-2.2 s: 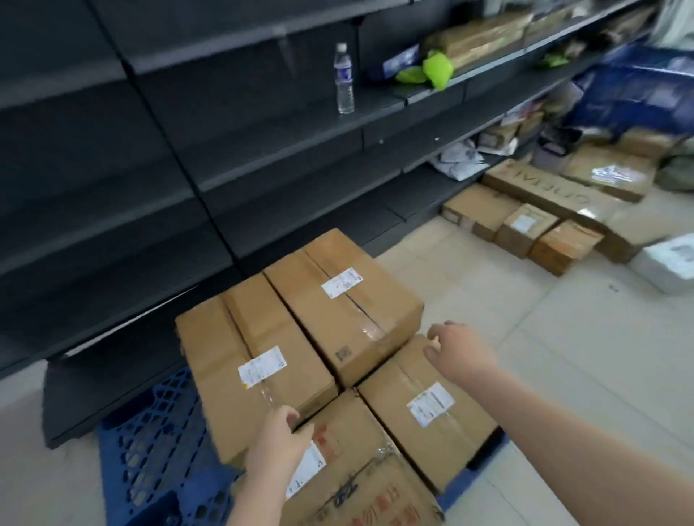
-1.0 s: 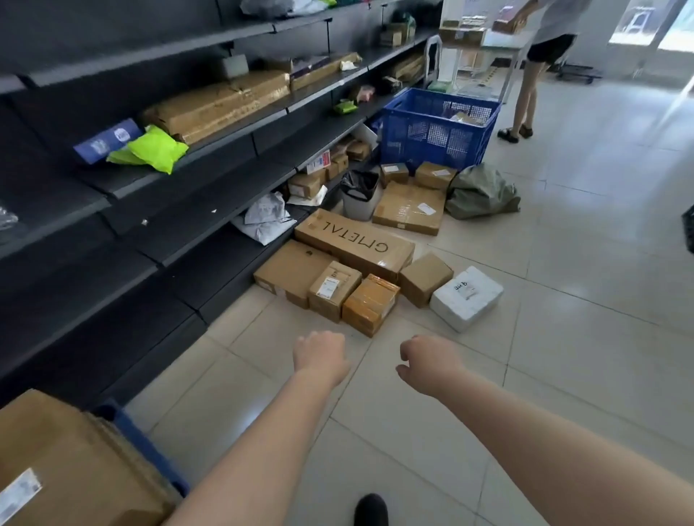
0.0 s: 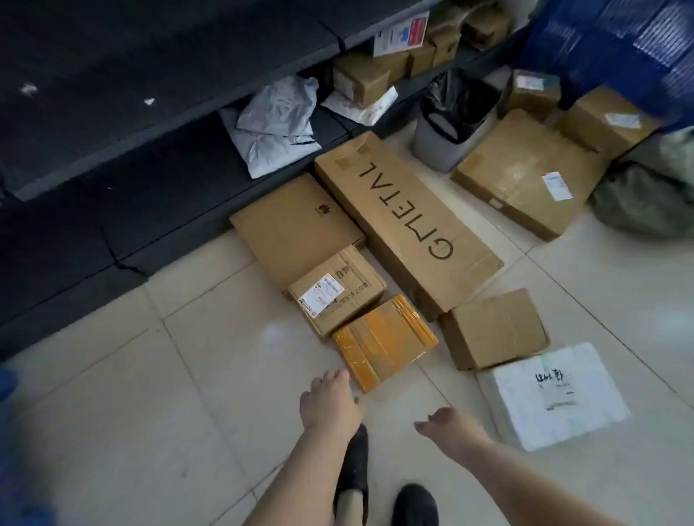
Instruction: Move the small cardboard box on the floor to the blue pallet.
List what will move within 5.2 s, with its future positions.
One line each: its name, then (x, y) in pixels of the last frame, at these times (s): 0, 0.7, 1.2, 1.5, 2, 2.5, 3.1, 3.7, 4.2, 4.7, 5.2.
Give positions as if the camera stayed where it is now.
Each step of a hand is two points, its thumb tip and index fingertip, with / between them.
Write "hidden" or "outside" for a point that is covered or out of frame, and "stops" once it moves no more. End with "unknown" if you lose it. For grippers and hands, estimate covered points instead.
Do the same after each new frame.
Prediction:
small box with orange tape: (385, 342) (391, 348) (353, 321) (27, 525) hidden hidden outside outside outside stops
left hand: (356, 392)/(347, 376) (366, 347)/(347, 330) (313, 329)/(285, 311) outside unknown
right hand: (414, 422)/(429, 432) (382, 356)/(402, 371) (366, 350)/(404, 339) outside/(192, 426) unknown

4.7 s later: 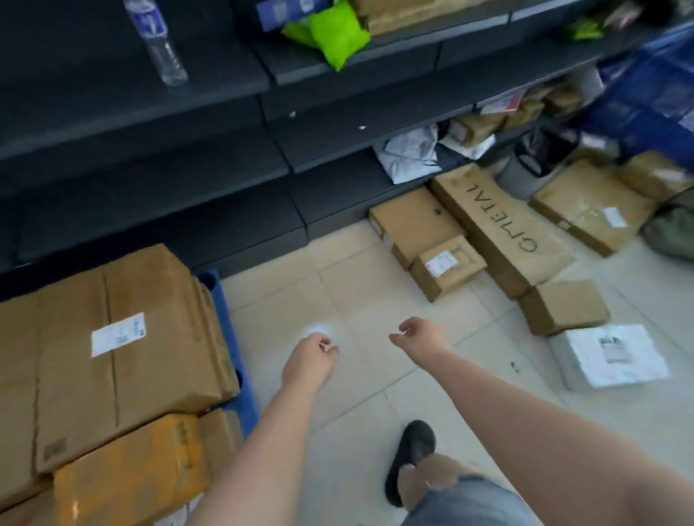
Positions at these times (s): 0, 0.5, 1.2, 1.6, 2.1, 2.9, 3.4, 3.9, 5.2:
small printed box with white shipping label: (447, 267) (447, 267) (447, 267) (449, 274) (455, 252) (247, 295) outside outside outside
left hand: (336, 347)/(329, 344) (460, 257)/(451, 257) (452, 237)/(446, 238) (435, 256)/(421, 254) (446, 236)/(434, 233) (266, 336)/(238, 361) outside outside (208, 388)/(209, 388)
right hand: (389, 334)/(399, 329) (519, 263)/(524, 268) (469, 247)/(475, 254) (449, 275)/(449, 282) (473, 243)/(481, 244) (304, 274)/(280, 244) outside outside (263, 336)/(255, 324)

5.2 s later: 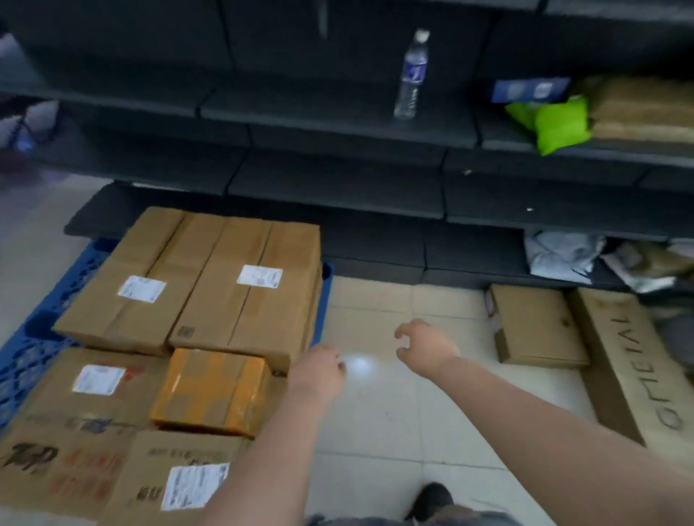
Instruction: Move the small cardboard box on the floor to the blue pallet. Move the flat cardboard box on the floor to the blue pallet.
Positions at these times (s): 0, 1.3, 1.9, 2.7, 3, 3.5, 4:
flat Huawei cardboard box: (536, 325) (536, 325) (525, 331) (536, 265) (520, 296) outside outside
left hand: (340, 359)/(335, 359) (544, 315)/(533, 315) (511, 332)/(490, 328) (529, 262)/(495, 265) (535, 342)/(482, 371) unknown
right hand: (400, 345)/(394, 332) (584, 329)/(591, 328) (557, 346)/(580, 356) (601, 267)/(605, 276) (597, 267)/(595, 264) outside/(445, 501) outside

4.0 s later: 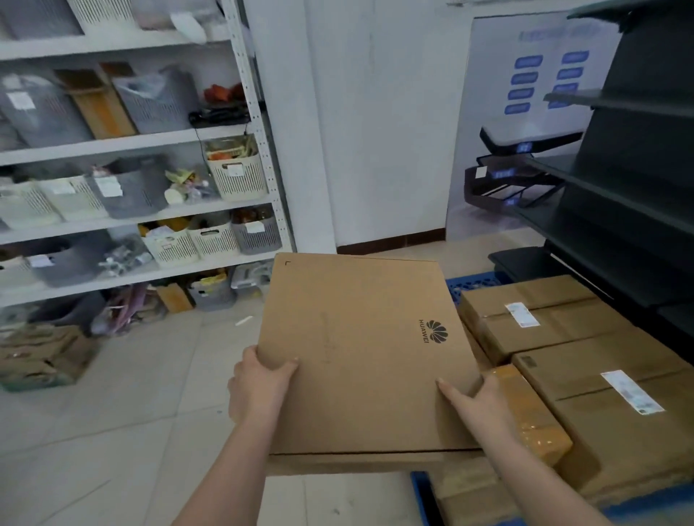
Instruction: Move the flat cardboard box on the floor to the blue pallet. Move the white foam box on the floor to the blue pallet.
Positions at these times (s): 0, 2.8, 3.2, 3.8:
flat Huawei cardboard box: (367, 358) (454, 343) stops

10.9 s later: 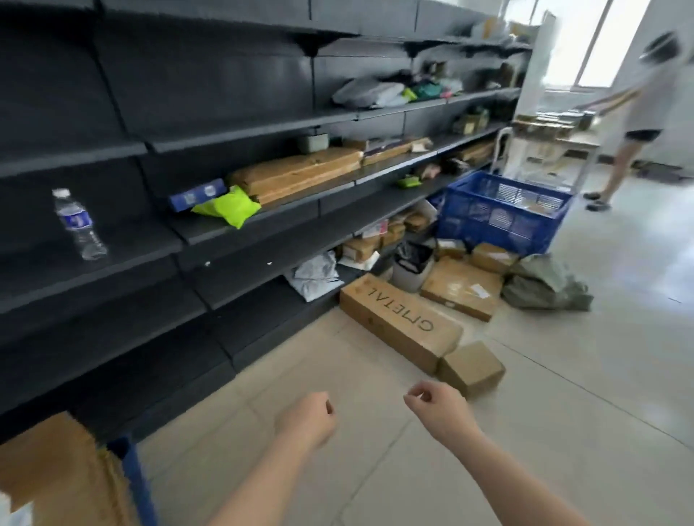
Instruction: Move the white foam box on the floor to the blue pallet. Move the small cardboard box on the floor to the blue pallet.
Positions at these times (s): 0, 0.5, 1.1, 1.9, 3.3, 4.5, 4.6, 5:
small plain cardboard box: (472, 369) (472, 369) (472, 369) (488, 349) outside outside outside outside
left hand: (329, 414)/(331, 417) (440, 326)/(439, 328) (468, 322)/(465, 325) (480, 345)/(468, 341) outside outside outside outside
right hand: (404, 394)/(405, 401) (495, 334)/(499, 340) (491, 337)/(497, 345) (493, 354)/(504, 359) outside outside outside outside

